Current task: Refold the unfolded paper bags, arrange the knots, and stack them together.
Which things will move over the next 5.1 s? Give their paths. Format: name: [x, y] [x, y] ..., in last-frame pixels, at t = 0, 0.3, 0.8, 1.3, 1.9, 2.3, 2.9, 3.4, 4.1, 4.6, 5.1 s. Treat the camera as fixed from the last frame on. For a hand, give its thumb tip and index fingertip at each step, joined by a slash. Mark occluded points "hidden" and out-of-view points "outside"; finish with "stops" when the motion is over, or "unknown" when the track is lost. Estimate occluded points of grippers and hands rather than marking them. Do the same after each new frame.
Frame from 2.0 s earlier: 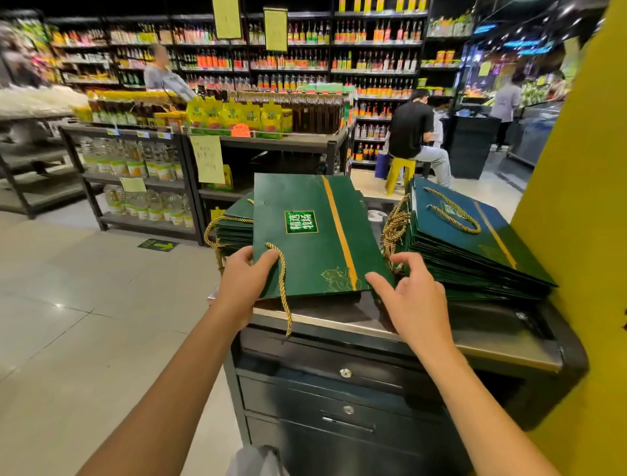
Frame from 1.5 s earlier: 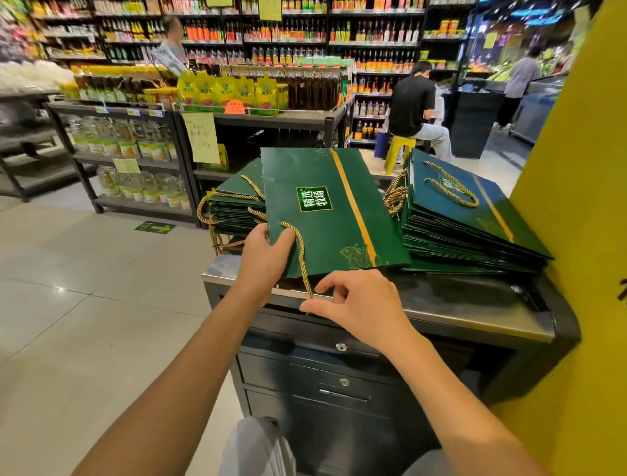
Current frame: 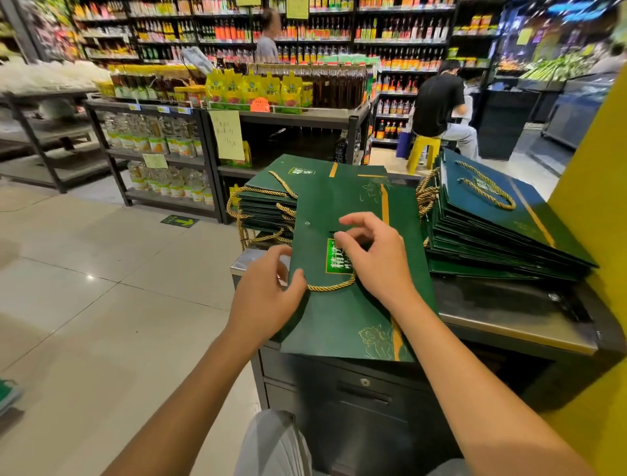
green paper bag with gold rope handles: [355, 270] [361, 278] [363, 277] [361, 276] [361, 274] [358, 272] [360, 276] [361, 279] [360, 281] [351, 282] [343, 209]
left hand: [302, 267]/[299, 248] [297, 237]/[309, 233] [296, 239]/[307, 234] [298, 239]/[304, 231] [305, 238]/[307, 212] [320, 231]/[320, 205] [331, 238]/[335, 221] [314, 234]/[317, 233] [306, 251]/[293, 229] [293, 251]/[285, 243] [264, 178]/[272, 196]
right hand: [339, 233]/[340, 226] [342, 252]/[339, 250] [321, 229]/[316, 226] [324, 234]/[318, 231] [326, 234]/[320, 230] [330, 226]/[335, 237] [342, 219]/[346, 229] [342, 221]/[345, 225] [324, 249]/[318, 236] [398, 272]/[422, 285] [421, 193]/[415, 200]

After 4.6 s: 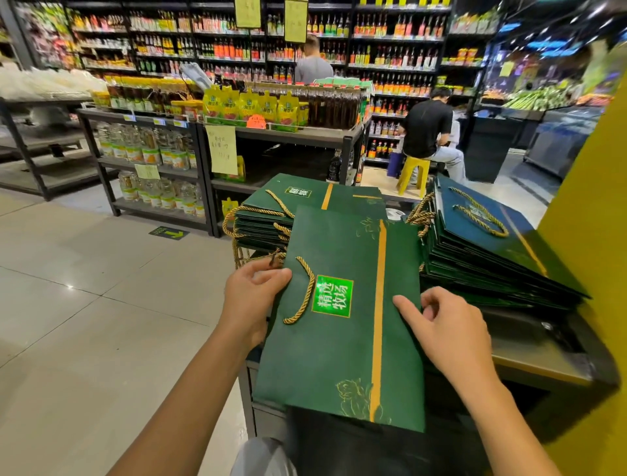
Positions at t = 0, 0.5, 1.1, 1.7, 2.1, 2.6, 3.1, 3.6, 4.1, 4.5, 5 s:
green paper bag with gold rope handles: [348, 306] [344, 234] [364, 177] [346, 252] [352, 285] [355, 289] [348, 288] [352, 290] stops
left hand: [290, 273]/[282, 264] [265, 200]/[273, 219] [258, 189]/[272, 180] [274, 228]/[279, 223] [297, 258]/[297, 267] [302, 262]/[297, 271] [297, 262]/[300, 268] [298, 262]/[299, 271] [298, 263]/[303, 268] [298, 262]/[301, 267] [299, 261]/[298, 270]
right hand: [395, 296]/[419, 311] [421, 221]/[415, 228] [459, 193]/[441, 201] [412, 247]/[415, 232] [393, 272]/[405, 257] [287, 252]/[302, 254] [321, 258]/[322, 265] [330, 271]/[323, 258] [308, 299]/[308, 301] [351, 256]/[348, 263] [396, 284]/[401, 274]

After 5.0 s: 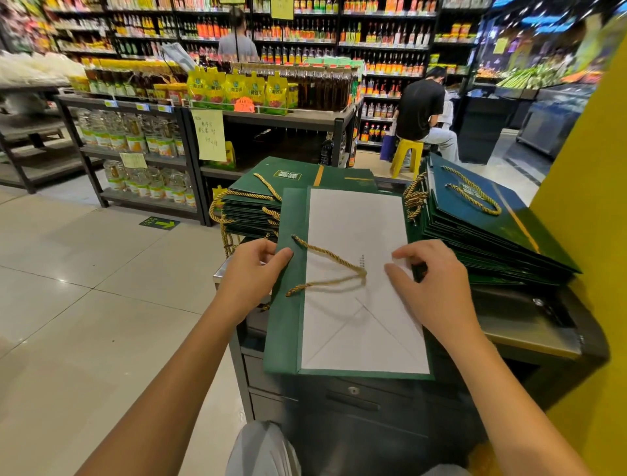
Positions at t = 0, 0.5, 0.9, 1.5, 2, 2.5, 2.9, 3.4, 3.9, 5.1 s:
green paper bag with gold rope handles: [347, 275] [343, 231] [361, 198] [345, 254] [341, 263] [345, 268] [342, 267] [342, 270] [342, 270] [364, 210]
left hand: [289, 246]/[289, 255] [270, 209]/[280, 221] [233, 143]/[266, 170] [285, 225]/[294, 233] [293, 234]/[289, 252] [289, 236]/[286, 259] [287, 232]/[290, 251] [288, 234]/[287, 255] [289, 234]/[291, 252] [288, 161]/[302, 183]
right hand: [388, 266]/[394, 256] [418, 226]/[415, 242] [466, 148]/[438, 172] [394, 233]/[404, 222] [304, 235]/[315, 227] [302, 233]/[306, 237] [329, 235]/[327, 238] [297, 282]/[297, 281] [307, 270]/[308, 271] [432, 188]/[445, 170]

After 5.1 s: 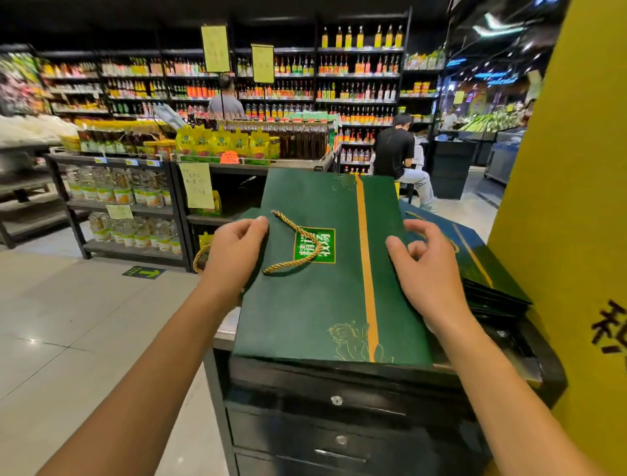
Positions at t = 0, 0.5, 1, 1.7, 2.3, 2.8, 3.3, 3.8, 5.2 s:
green paper bag with gold rope handles: [333, 258] [442, 220] [441, 237] [435, 250] [450, 239] stops
green paper bag with gold rope handles: [251, 215] [251, 215] [251, 215] [251, 215] [251, 215] [277, 225] [289, 214] [318, 254] [323, 271]
left hand: [264, 218]/[277, 236] [392, 199]/[393, 184] [431, 223]/[419, 199] [436, 251]/[431, 228] [296, 212]/[294, 215] [236, 236]/[216, 252] [243, 244]/[230, 236] [267, 277]/[261, 280] [286, 298]/[267, 283]
right hand: [391, 236]/[401, 220] [475, 217]/[483, 210] [452, 237]/[459, 241] [439, 250]/[450, 237] [364, 208]/[368, 219] [292, 237]/[318, 244] [329, 232]/[340, 218] [365, 292]/[382, 265] [343, 338]/[336, 326]

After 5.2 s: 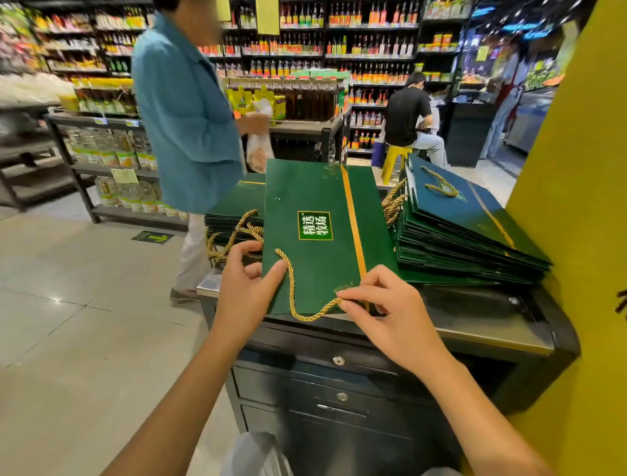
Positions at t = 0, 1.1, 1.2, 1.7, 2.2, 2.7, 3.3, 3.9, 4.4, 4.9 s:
green paper bag with gold rope handles: [325, 234] [326, 282] [328, 281] [329, 284] [328, 282] [324, 282] stops
left hand: [286, 261]/[266, 245] [265, 264]/[267, 247] [266, 255]/[273, 240] [258, 250]/[269, 241] [265, 254]/[270, 241] [267, 253]/[271, 237] [271, 252]/[273, 232] [281, 251]/[279, 232] [278, 250]/[284, 242] [243, 242]/[251, 242]
right hand: [345, 302]/[338, 291] [323, 265]/[316, 255] [324, 263]/[316, 254] [297, 237]/[292, 233] [296, 241]/[287, 236] [295, 244]/[284, 237] [293, 247]/[288, 242] [279, 244]/[287, 246] [289, 245]/[290, 247] [277, 248]/[281, 246]

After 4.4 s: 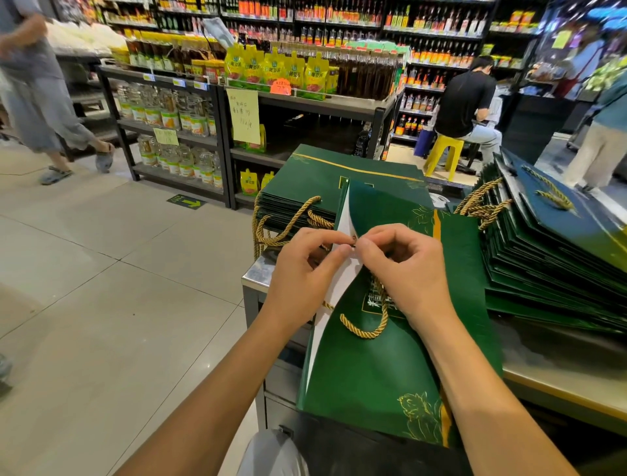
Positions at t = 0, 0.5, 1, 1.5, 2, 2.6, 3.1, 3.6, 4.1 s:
green paper bag with gold rope handles: [402, 306] [400, 303] [396, 302] [391, 294] [415, 209] [408, 234] [401, 280] [398, 289] [397, 292]
left hand: [344, 247]/[351, 239] [304, 232]/[313, 233] [326, 261]/[315, 229] [322, 246]/[314, 238] [297, 176]/[310, 188] [289, 184]/[296, 171] [329, 246]/[333, 250] [331, 252]/[331, 259] [326, 258]/[332, 263]
right hand: [359, 244]/[360, 247] [344, 246]/[349, 243] [368, 283]/[361, 262] [458, 298]/[482, 334] [542, 211]/[516, 228] [511, 222]/[501, 208] [471, 271]/[468, 252] [365, 250]/[365, 253] [341, 242]/[343, 253]

